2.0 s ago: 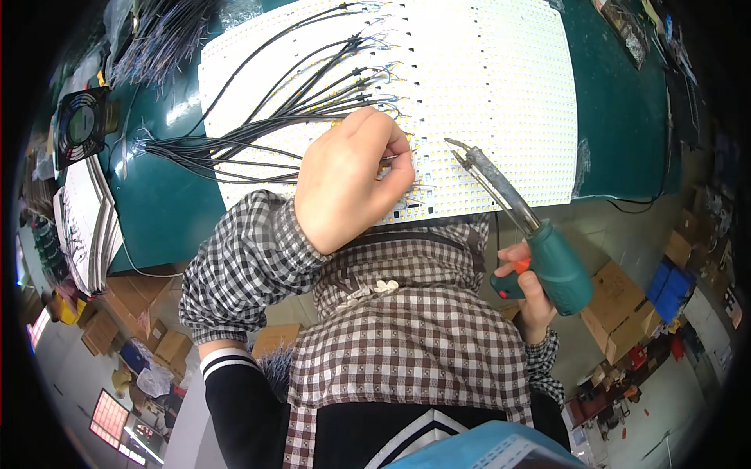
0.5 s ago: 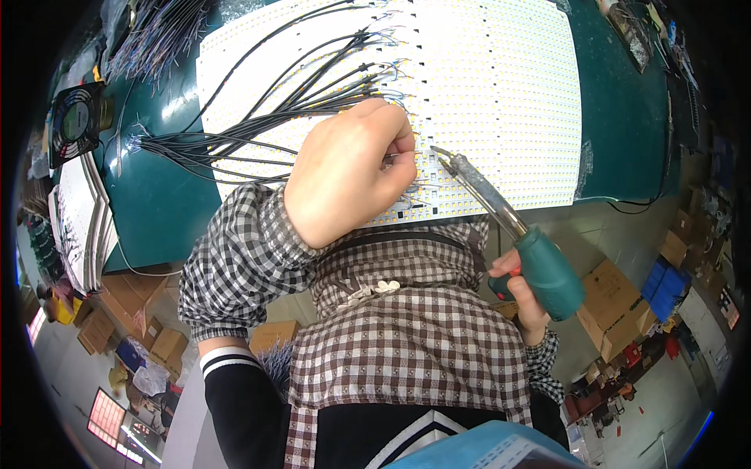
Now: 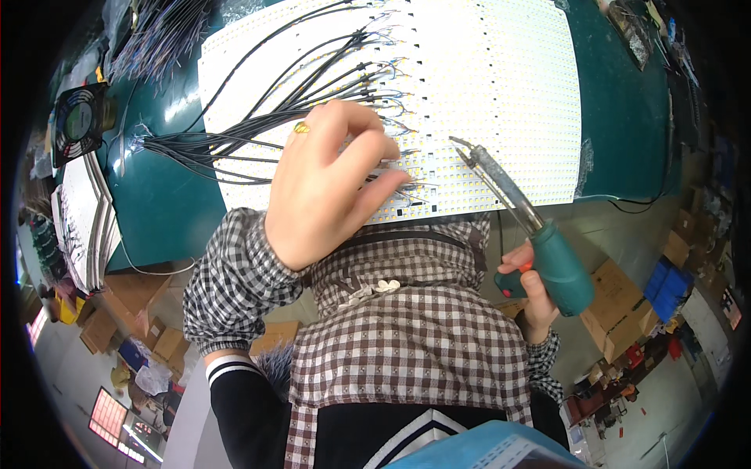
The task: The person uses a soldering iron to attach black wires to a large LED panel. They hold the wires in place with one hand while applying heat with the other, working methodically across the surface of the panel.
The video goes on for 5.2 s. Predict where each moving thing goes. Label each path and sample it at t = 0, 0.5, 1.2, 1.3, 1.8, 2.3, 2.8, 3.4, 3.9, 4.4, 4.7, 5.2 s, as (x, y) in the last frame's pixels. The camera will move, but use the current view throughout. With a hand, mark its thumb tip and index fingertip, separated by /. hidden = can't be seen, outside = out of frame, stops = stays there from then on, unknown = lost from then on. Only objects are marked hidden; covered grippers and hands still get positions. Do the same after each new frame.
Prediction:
green soldering gun: (544, 244) (548, 241) (549, 239) (549, 239) (544, 240) (534, 245) (527, 247) (523, 246) (532, 246) (549, 238) stops
left hand: (397, 169)/(390, 155) (384, 169)/(390, 160) (400, 166)/(400, 158) (399, 165)/(398, 158) (398, 163)/(400, 156) (401, 160)/(397, 156) (402, 161)/(398, 157) (403, 161)/(399, 157) (403, 160)/(399, 156) (391, 184)/(401, 172) (393, 185)/(400, 171) (387, 164)/(387, 158)
right hand: (523, 271)/(518, 246) (530, 271)/(522, 239) (532, 271)/(522, 238) (532, 271)/(522, 238) (528, 272)/(520, 237) (500, 278)/(516, 240) (493, 280)/(511, 241) (490, 279)/(509, 240) (496, 280)/(514, 240) (530, 273)/(520, 239) stops

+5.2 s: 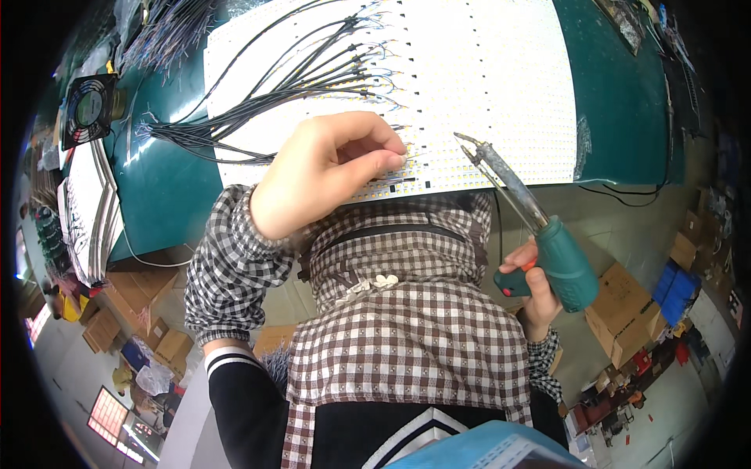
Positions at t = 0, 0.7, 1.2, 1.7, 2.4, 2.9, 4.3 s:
green soldering gun: (550, 239) (548, 241) (527, 247) (522, 245) (529, 246) (546, 237) (534, 248)
left hand: (389, 163)/(389, 157) (399, 163)/(392, 158) (400, 162)/(395, 156) (401, 162)/(396, 156) (401, 159)/(395, 153) (367, 176)/(383, 162) (395, 166)/(392, 164)
right hand: (530, 273)/(519, 246) (529, 274)/(520, 241) (492, 280)/(510, 244) (487, 278)/(507, 241) (493, 278)/(512, 241) (528, 269)/(517, 246) (517, 278)/(509, 247)

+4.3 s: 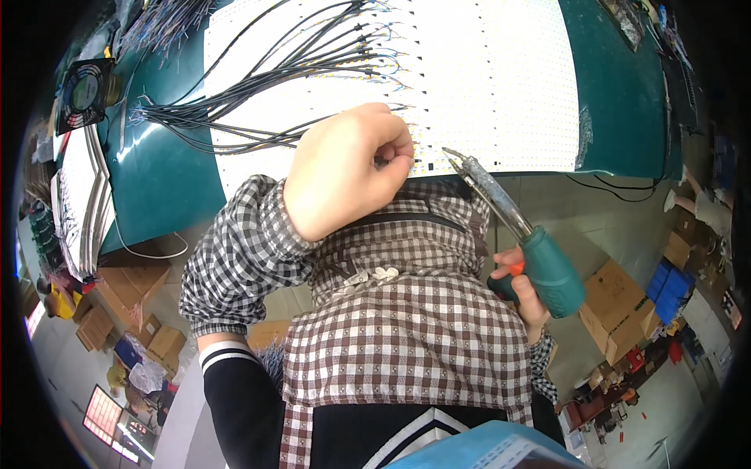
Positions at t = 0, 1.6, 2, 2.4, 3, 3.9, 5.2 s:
green soldering gun: (535, 246) (514, 254) (523, 254) (596, 215) (636, 149) (632, 118) (651, 115)
white LED panel with attached wires: (400, 68) (400, 68) (400, 68) (400, 68) (400, 68) (358, 83) (99, 162)
left hand: (400, 160)/(396, 158) (403, 165)/(395, 163) (403, 166)/(396, 163) (385, 182)/(387, 169) (232, 202)/(218, 204) (286, 210)/(270, 167) (90, 243)/(77, 244)
right hand: (518, 276)/(510, 245) (482, 286)/(502, 248) (492, 286)/(510, 247) (596, 242)/(576, 208) (646, 164)/(621, 142) (645, 136)/(621, 114) (658, 113)/(638, 101)

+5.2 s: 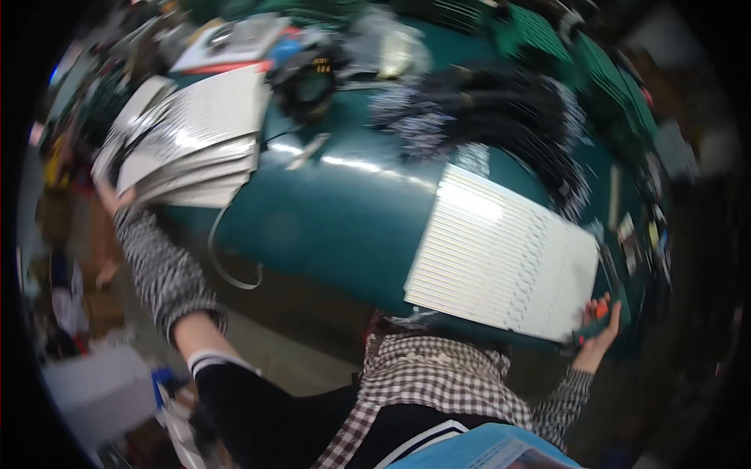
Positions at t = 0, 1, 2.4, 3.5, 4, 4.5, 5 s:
green soldering gun: (613, 305) (600, 311) (599, 314) (603, 313) (609, 318) (606, 323) (612, 324)
small bunch of black wires: hidden hidden (542, 120) (555, 121) (560, 257) (503, 284) (505, 282)
left hand: (131, 178)/(119, 164) (487, 142)/(500, 136) (547, 128)/(543, 119) (563, 129)/(544, 134) (553, 267)/(556, 256) (485, 289)/(510, 268) (331, 329)/(341, 340)
right hand: (618, 303)/(607, 296) (604, 325)/(587, 311) (600, 329)/(586, 312) (606, 326)/(593, 309) (612, 329)/(602, 313) (609, 334)/(597, 317) (615, 336)/(604, 320)

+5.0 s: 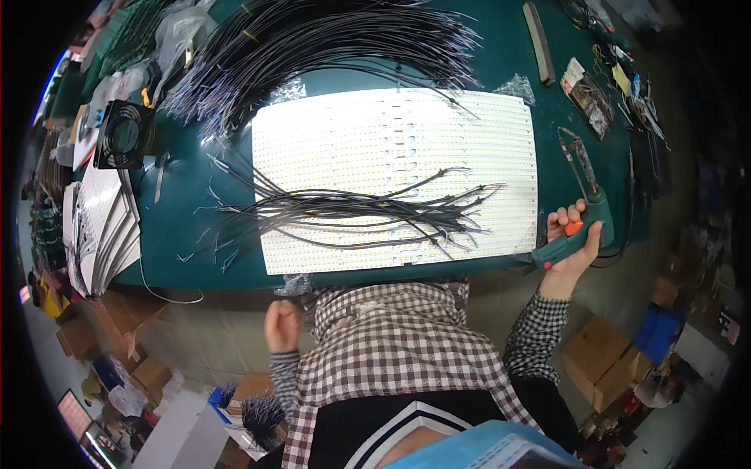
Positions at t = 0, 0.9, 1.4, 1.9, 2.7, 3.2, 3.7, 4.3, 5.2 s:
green soldering gun: (591, 209) (598, 211) (595, 217) (605, 203) (579, 182) (545, 173) (519, 184) (509, 189) (507, 194)
single black wire: hidden hidden hidden hidden (324, 183) (365, 126) (372, 126) stops
left hand: (273, 302)/(287, 308) (292, 304)/(292, 307) (311, 256)/(309, 242) (421, 141)/(414, 136) (377, 116)/(372, 114) (386, 119)/(379, 117) stops
right hand: (601, 226)/(579, 206) (610, 228)/(586, 204) (605, 239)/(580, 214) (612, 225)/(586, 198) (589, 212)/(559, 179) (544, 204)/(526, 176) (508, 210)/(503, 189) (491, 218)/(493, 195) (488, 221)/(494, 201)

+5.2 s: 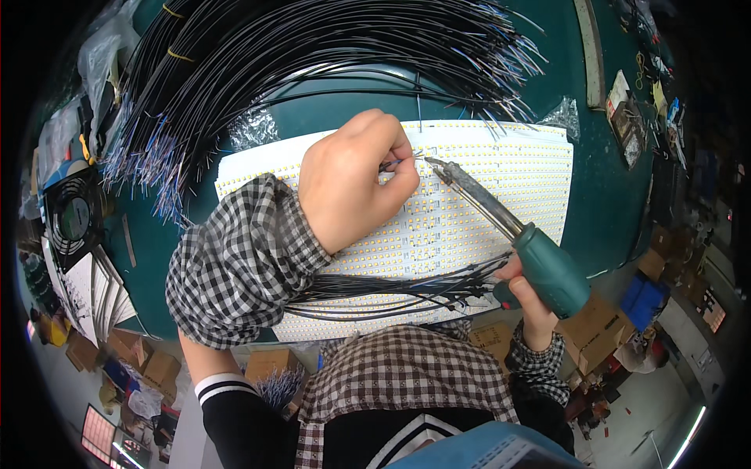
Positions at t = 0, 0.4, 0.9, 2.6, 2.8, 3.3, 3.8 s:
green soldering gun: (532, 244) (538, 245) (550, 245) (534, 245) (534, 245) (547, 247) (582, 265)
single black wire: (387, 166) (387, 166) (390, 166) (388, 166) (388, 167) (388, 166) (362, 183)
left hand: (403, 159)/(396, 156) (403, 159)/(395, 155) (410, 162)/(406, 154) (404, 162)/(404, 157) (406, 162)/(405, 157) (406, 160)/(403, 155) (396, 280)/(398, 270)
right hand: (511, 279)/(515, 244) (520, 279)/(518, 245) (533, 281)/(524, 249) (515, 280)/(513, 250) (513, 279)/(511, 253) (524, 285)/(520, 252) (568, 294)/(566, 250)

